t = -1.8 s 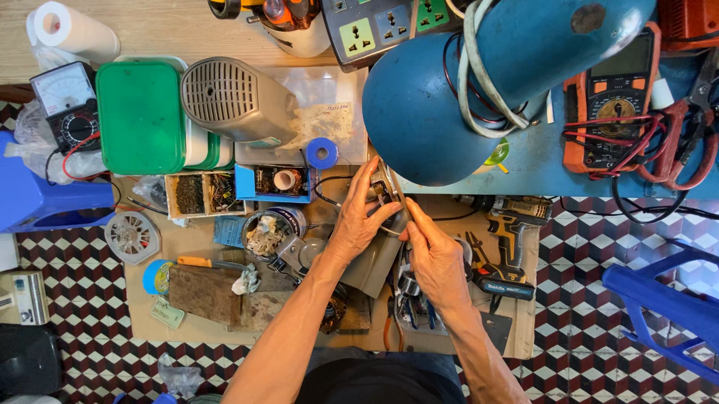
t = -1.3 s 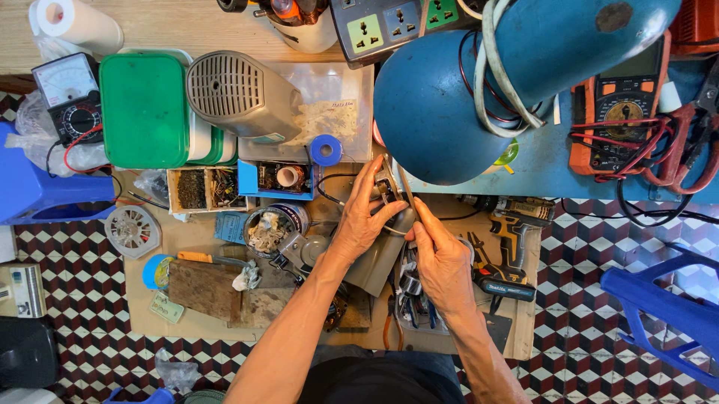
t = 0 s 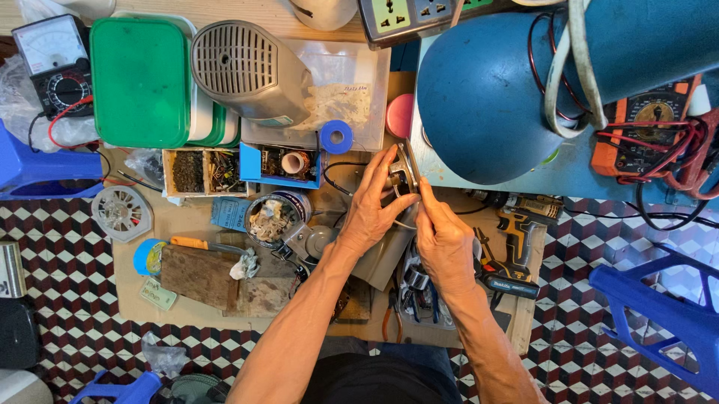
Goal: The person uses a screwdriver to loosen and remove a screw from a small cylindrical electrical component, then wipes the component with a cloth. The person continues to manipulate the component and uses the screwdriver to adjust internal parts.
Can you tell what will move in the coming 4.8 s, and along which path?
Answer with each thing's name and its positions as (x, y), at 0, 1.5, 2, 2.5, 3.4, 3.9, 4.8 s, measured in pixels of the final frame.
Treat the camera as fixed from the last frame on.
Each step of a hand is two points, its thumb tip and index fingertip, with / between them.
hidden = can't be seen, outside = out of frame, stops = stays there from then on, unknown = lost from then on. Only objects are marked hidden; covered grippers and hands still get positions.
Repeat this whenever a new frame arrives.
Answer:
thin metal file tool: (416, 173) (414, 169) (412, 171) (417, 183) (425, 190) (418, 174) (415, 159)
left hand: (415, 198)/(394, 144) (409, 184)/(399, 152) (414, 191)/(390, 147) (409, 197)/(403, 163) (410, 197)/(396, 142) (408, 197)/(396, 142) (410, 183)/(401, 144)
right hand: (425, 217)/(426, 186) (418, 206)/(421, 176) (419, 201)/(420, 172) (425, 218)/(422, 187) (433, 219)/(432, 187) (428, 217)/(426, 183) (419, 199)/(421, 167)

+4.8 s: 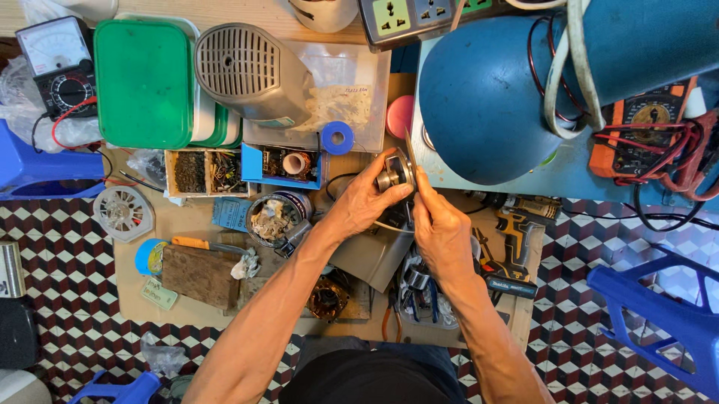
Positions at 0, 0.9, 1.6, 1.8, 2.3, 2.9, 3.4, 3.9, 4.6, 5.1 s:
round metal motor end cap with wire: (397, 175) (399, 206) (400, 203) (402, 209) (410, 214) (407, 214) stops
thin metal file tool: (413, 162) (413, 189) (414, 204) (416, 210) (422, 204) (423, 204) (418, 188) (434, 198) (417, 195) (416, 197)
left hand: (409, 186)/(399, 147) (400, 204)/(408, 190) (401, 196)/(399, 171) (400, 203)/(398, 179) (413, 208)/(403, 188) (421, 216)/(406, 187) (422, 216)/(406, 185) (423, 223)/(406, 186) (416, 215)/(400, 184) (417, 214)/(400, 185)
right hand: (417, 202)/(420, 170) (423, 225)/(419, 189) (418, 239)/(420, 200) (421, 247)/(423, 208) (429, 247)/(430, 212) (430, 245)/(431, 207) (430, 238)/(427, 201) (441, 239)/(443, 201) (429, 242)/(429, 206) (430, 247)/(430, 213)

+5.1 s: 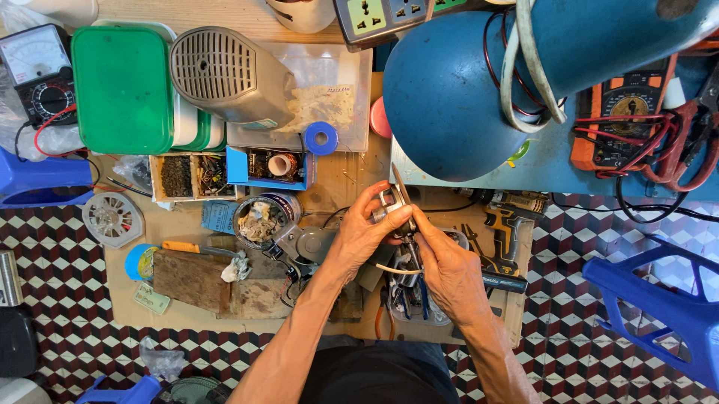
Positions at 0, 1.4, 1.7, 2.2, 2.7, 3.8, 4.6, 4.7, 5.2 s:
thin metal file tool: (404, 194) (400, 184) (399, 187) (410, 203) (394, 176) (415, 200) (408, 184) (406, 181) (411, 191)
left hand: (406, 210)/(390, 182) (405, 211)/(395, 184) (401, 207)/(394, 188) (396, 202)/(391, 189) (392, 196)/(397, 190) (408, 209)/(396, 181) stops
right hand: (421, 244)/(419, 209) (425, 234)/(413, 197) (428, 237)/(415, 201) (427, 240)/(415, 204) (419, 229)/(409, 195) (434, 243)/(424, 208) (428, 233)/(420, 201) (423, 228)/(416, 193) (431, 233)/(419, 195)

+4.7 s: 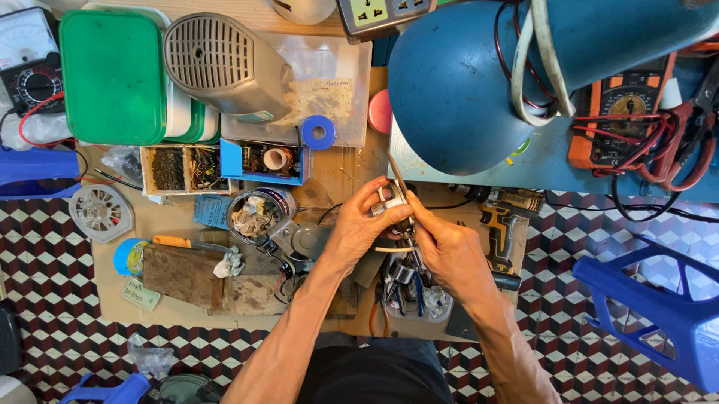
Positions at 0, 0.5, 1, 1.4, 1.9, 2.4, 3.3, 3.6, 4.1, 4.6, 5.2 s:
round metal motor end cap with wire: (391, 204) (392, 203) (391, 205) (389, 203) (383, 189) (382, 179) (387, 190) (388, 190) (382, 183) (382, 177) (385, 173)
thin metal file tool: (400, 181) (406, 190) (404, 186) (400, 182) (395, 170) (396, 157) (399, 177) (399, 178) (397, 162) (403, 177) (407, 177)
left hand: (404, 210)/(390, 178) (400, 208)/(389, 177) (402, 212)/(388, 178) (400, 212)/(385, 178) (396, 202)/(376, 165) (399, 192)/(384, 153) (394, 191)/(386, 162) (395, 190)/(388, 162) (396, 197)/(383, 157) (395, 196)/(382, 150) (394, 196)/(386, 150)
right hand: (417, 227)/(410, 193) (425, 233)/(414, 194) (428, 234)/(414, 196) (422, 231)/(410, 193) (415, 218)/(404, 181) (414, 211)/(406, 174) (419, 218)/(409, 183) (414, 217)/(406, 181) (417, 221)/(410, 183) (415, 217)/(411, 181) (420, 210)/(409, 172)

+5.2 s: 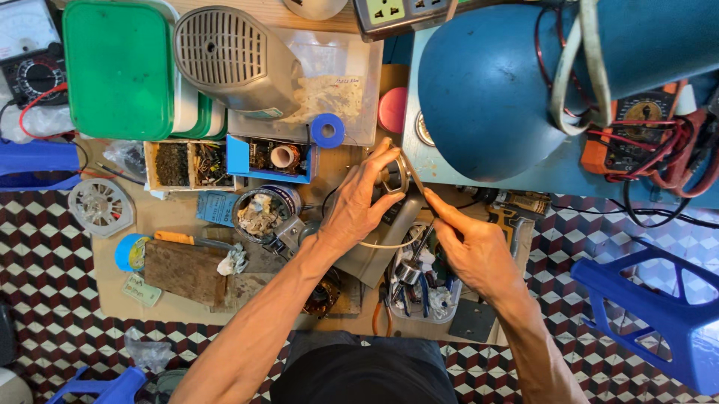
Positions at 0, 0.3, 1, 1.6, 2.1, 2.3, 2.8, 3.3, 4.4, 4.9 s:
thin metal file tool: (416, 181) (415, 179) (423, 187) (416, 177) (410, 174) (413, 180) (410, 167) (415, 173) (407, 167) (411, 176)
right hand: (428, 214)/(418, 176) (430, 218)/(423, 182) (432, 238)/(433, 203) (426, 227)/(426, 190) (423, 231)/(422, 192) (424, 227)/(424, 190) (425, 219)/(422, 183) stops

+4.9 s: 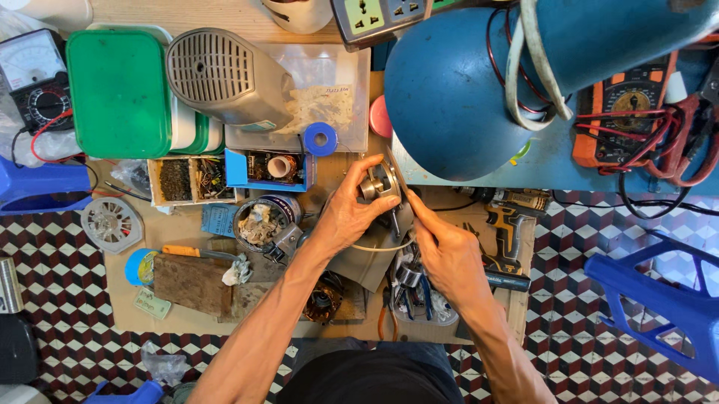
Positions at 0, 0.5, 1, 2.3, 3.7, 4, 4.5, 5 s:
round metal motor end cap with wire: (380, 184) (380, 186) (390, 197) (385, 187) (385, 185) (387, 183) stops
left hand: (396, 200)/(383, 157) (394, 204)/(381, 163) (389, 193)/(386, 170) (378, 165)/(373, 159) (376, 158)/(388, 164) (377, 163)/(380, 161) (379, 157)/(388, 162) (380, 154)/(387, 158)

